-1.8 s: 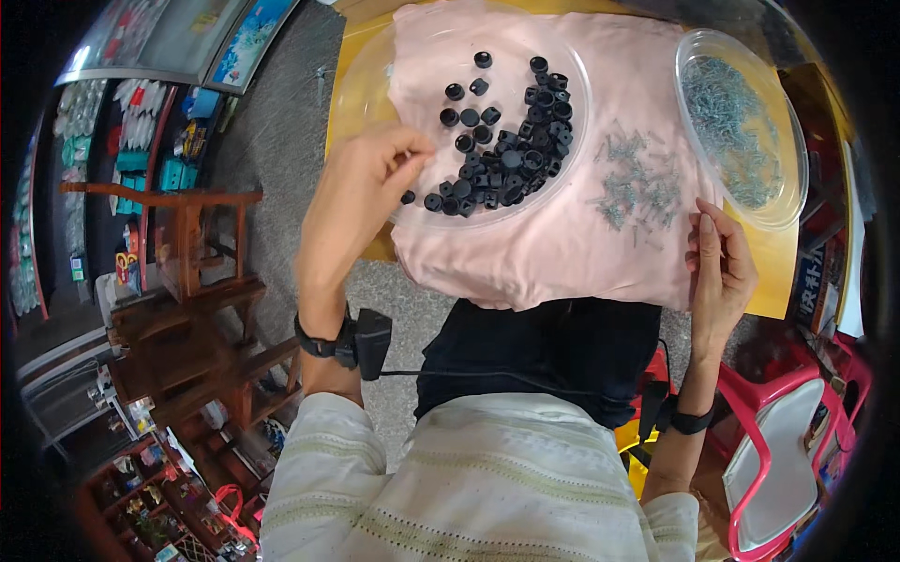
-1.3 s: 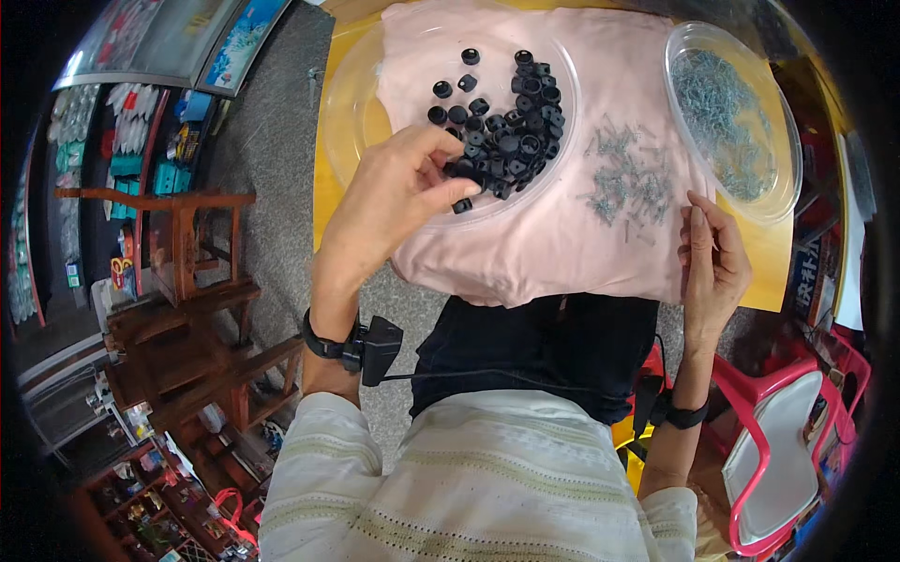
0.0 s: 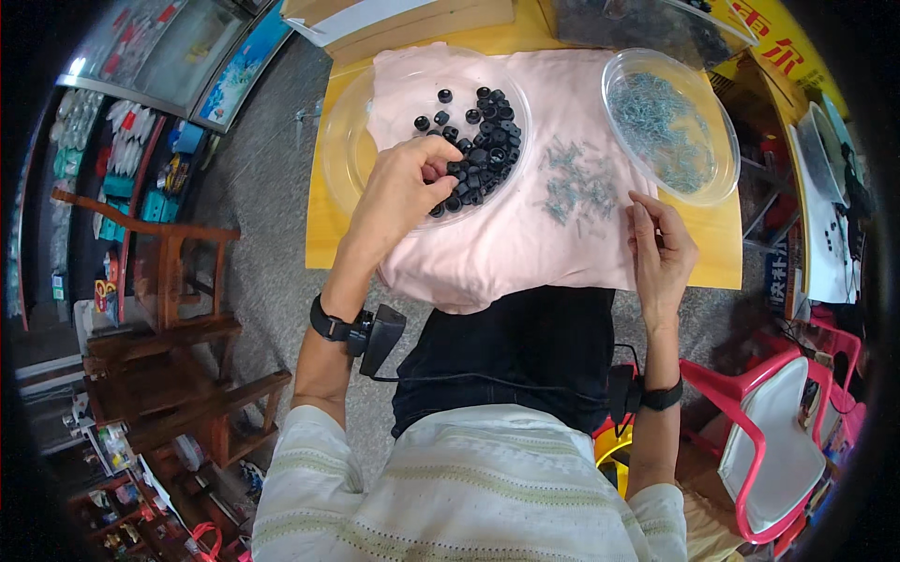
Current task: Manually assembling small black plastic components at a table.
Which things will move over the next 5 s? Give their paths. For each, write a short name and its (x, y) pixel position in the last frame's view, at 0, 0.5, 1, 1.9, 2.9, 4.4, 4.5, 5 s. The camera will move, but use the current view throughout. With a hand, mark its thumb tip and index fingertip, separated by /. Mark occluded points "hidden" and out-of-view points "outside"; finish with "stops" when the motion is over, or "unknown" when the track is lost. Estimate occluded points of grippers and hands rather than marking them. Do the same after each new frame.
black plastic base piece: hidden (447, 173) (464, 204) (609, 287) (655, 272) (594, 286) (592, 284) (585, 284)
left hand: (452, 184)/(455, 163) (447, 183)/(451, 139) (456, 217)/(453, 172) (591, 287)/(615, 265) (587, 245)/(597, 234) (563, 294)/(575, 286) (561, 292)/(575, 284) (557, 292)/(566, 273)
right hand: (639, 211)/(636, 200) (645, 209)/(640, 192) (569, 248)/(560, 228) (617, 293)/(607, 275) (667, 286)/(650, 258) (609, 302)/(591, 271) (610, 298)/(592, 270) (598, 295)/(585, 270)

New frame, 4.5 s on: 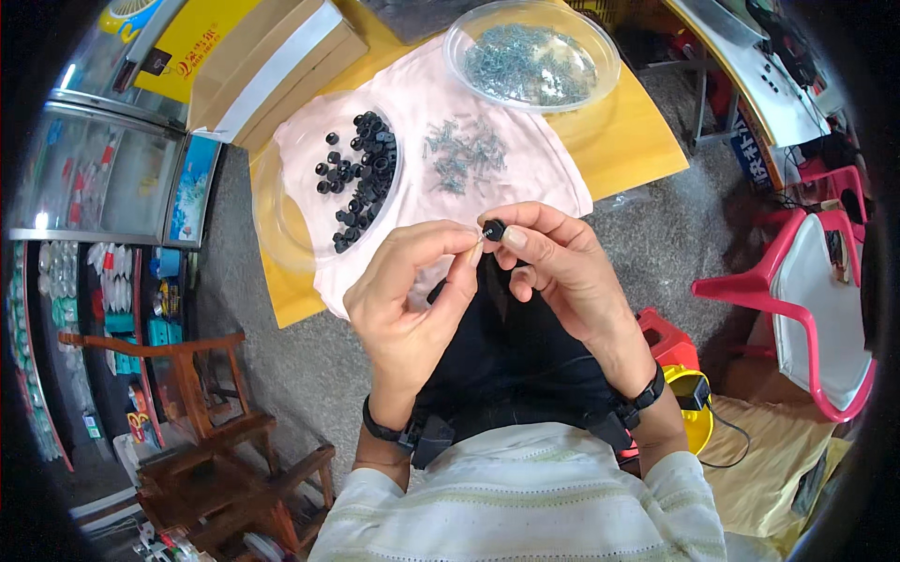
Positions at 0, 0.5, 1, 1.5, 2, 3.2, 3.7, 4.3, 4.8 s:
black plastic base piece: (494, 229) (491, 234) (520, 229) (559, 170) (552, 173) (512, 218) (539, 203) (529, 189) (506, 197)
small metal pin: (481, 237) (482, 237) (510, 236) hidden hidden (500, 222) (528, 206) (520, 190) hidden
black plastic cap: hidden hidden hidden hidden (346, 223) (469, 236) (513, 212) (494, 193) (480, 198)
left hand: (466, 250)/(460, 234) (470, 253)/(464, 232) (480, 270)/(468, 233) (354, 231)/(348, 217) (348, 230)/(342, 217) (467, 260)/(455, 214) (511, 230)/(499, 195) (482, 203)/(486, 178) (461, 209)/(472, 183)
right hand: (516, 232)/(490, 217) (506, 237)/(487, 221) (527, 238)/(516, 218) (568, 171)/(554, 163) (562, 173)/(549, 163) (539, 222)/(511, 203) (561, 207)/(535, 190) (544, 201)/(531, 173) (516, 215)/(514, 182)

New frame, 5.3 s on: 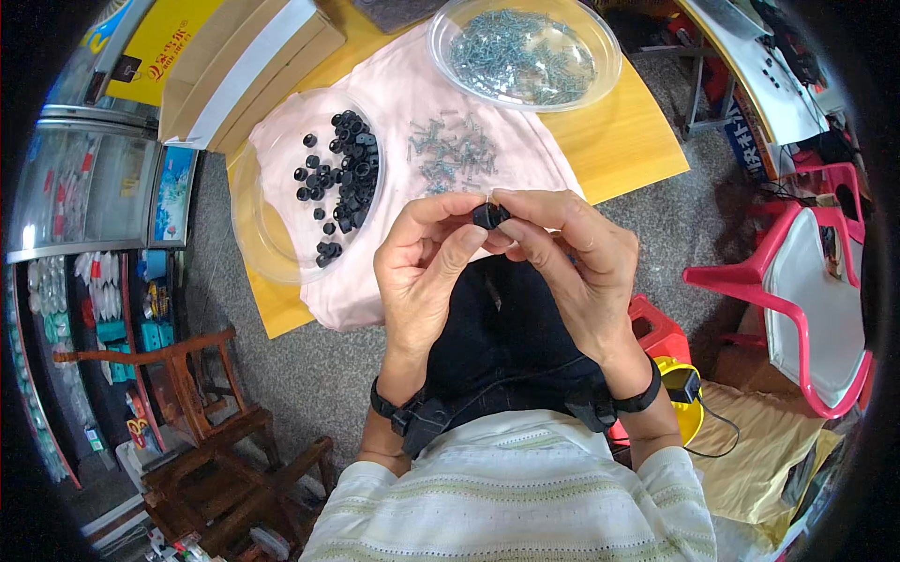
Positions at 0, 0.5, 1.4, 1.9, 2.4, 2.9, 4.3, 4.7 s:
black plastic base piece: (499, 215) (513, 222) (508, 218) (518, 212) (570, 25) outside hidden hidden
black plastic cap: (484, 215) (501, 221) (501, 225) (509, 217) (567, 32) outside hidden hidden
black plastic base piece: (319, 214) (319, 214) (319, 214) (319, 214) (319, 214) (323, 217) (514, 198) (521, 199)
left hand: (475, 231)/(468, 196) (491, 236)/(483, 201) (495, 243)/(485, 221) (502, 249)/(482, 207) (303, 267)/(298, 254) (327, 224)/(319, 214) (456, 213)/(464, 194) (458, 212)/(469, 196)
right hand: (509, 234)/(507, 200) (527, 236)/(520, 206) (515, 246)/(524, 202) (511, 241)/(523, 195) (556, 52)/(557, 14) outside (528, 210)/(530, 190) (535, 212)/(533, 196)

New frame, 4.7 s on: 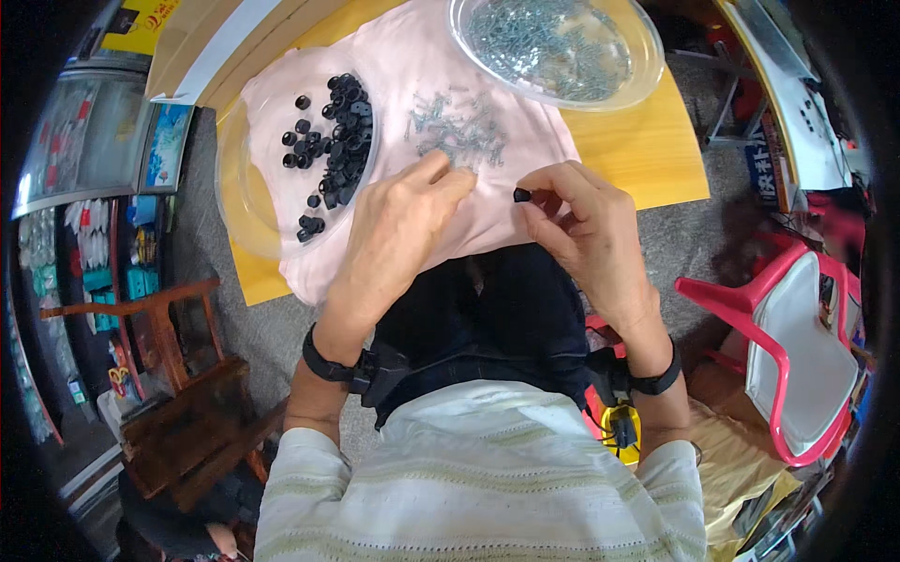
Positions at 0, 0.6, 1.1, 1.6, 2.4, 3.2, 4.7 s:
black plastic base piece: (522, 195) (593, 195) (586, 195) (516, 182) (499, 245) (503, 258) (493, 223)
small metal pin: hidden hidden hidden (495, 192) (483, 260) (486, 275) hidden
left hand: (452, 198)/(466, 182) (445, 181)/(443, 175) (455, 182)/(446, 178) (485, 213)/(480, 192) (455, 265)/(464, 252) (456, 282)/(472, 264) (462, 243)/(462, 221)
right hand: (535, 212)/(536, 195) (617, 205)/(582, 189) (611, 205)/(576, 190) (532, 198)/(516, 169) (511, 263)/(504, 230) (513, 283)/(513, 248) (496, 241)/(493, 213)

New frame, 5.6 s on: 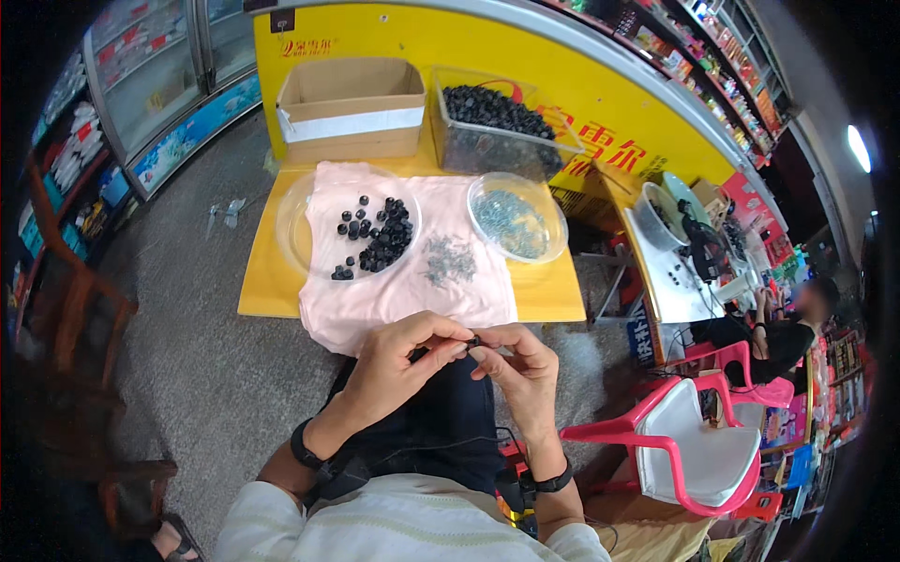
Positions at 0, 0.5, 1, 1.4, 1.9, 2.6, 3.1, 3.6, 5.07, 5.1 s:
black plastic base piece: (474, 341) (479, 325) (484, 312) (484, 298) (488, 293) (518, 303) (502, 304) (486, 300) (492, 307) (492, 307)
small metal pin: hidden hidden hidden hidden hidden (510, 302) (493, 304) (479, 299) hidden hidden
black plastic cap: (346, 215) (346, 215) (346, 215) (358, 215) (403, 246) (493, 309) (478, 299) (465, 292) (479, 306) (480, 305)
left hand: (455, 348)/(463, 335) (460, 381)/(469, 366) (413, 305)/(420, 289) (352, 217)/(355, 209) (360, 216)/(368, 207) (490, 322)/(492, 302) (477, 314)/(476, 291) (464, 302)/(465, 281) (473, 315)/(474, 290) (474, 315)/(475, 291)
right hand: (478, 354)/(478, 335) (484, 379)/(480, 357) (484, 320)/(486, 310) (485, 304)/(486, 295) (491, 297)/(491, 290) (527, 313)/(521, 297) (507, 311)/(502, 299) (493, 307)/(485, 294) (495, 317)/(496, 302) (495, 316)/(497, 301)

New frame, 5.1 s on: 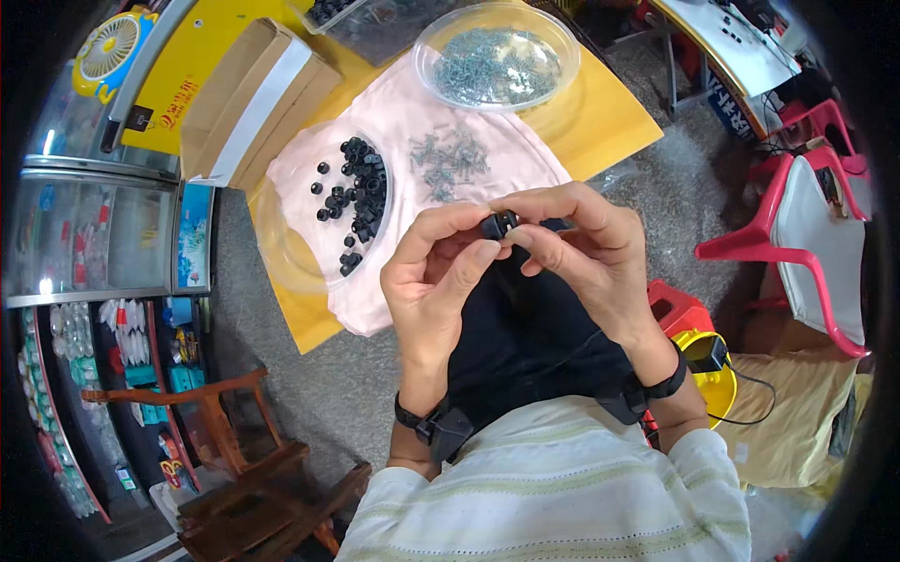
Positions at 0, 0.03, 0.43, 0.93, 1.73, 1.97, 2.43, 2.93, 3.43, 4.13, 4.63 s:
black plastic base piece: (508, 221) (509, 220) (519, 202) (516, 201) (519, 218) (530, 237) (532, 175) outside hidden hidden hidden
black plastic cap: (492, 226) (493, 224) (505, 204) (502, 205) (512, 224) (524, 242) (526, 179) outside hidden hidden hidden
black plastic base piece: (349, 242) (349, 242) (349, 242) (349, 242) (349, 242) (349, 242) (349, 242) (349, 242) (349, 238) (427, 238) (488, 244)
left hand: (488, 247)/(474, 209) (491, 245)/(476, 207) (504, 223)/(492, 189) (502, 225)/(492, 195) (510, 245)/(496, 223) (524, 262)/(509, 246) (504, 245)/(489, 206) (325, 230)/(316, 218) (345, 239)/(337, 227) (425, 255)/(415, 231) (475, 259)/(482, 228)
right hand: (520, 234)/(511, 209) (520, 231)/(512, 207) (533, 215)/(522, 184) (530, 216)/(521, 187) (532, 246)/(531, 205) (543, 264)/(540, 225) (537, 196)/(531, 158) outside outside (465, 244)/(454, 231) (500, 252)/(491, 225)

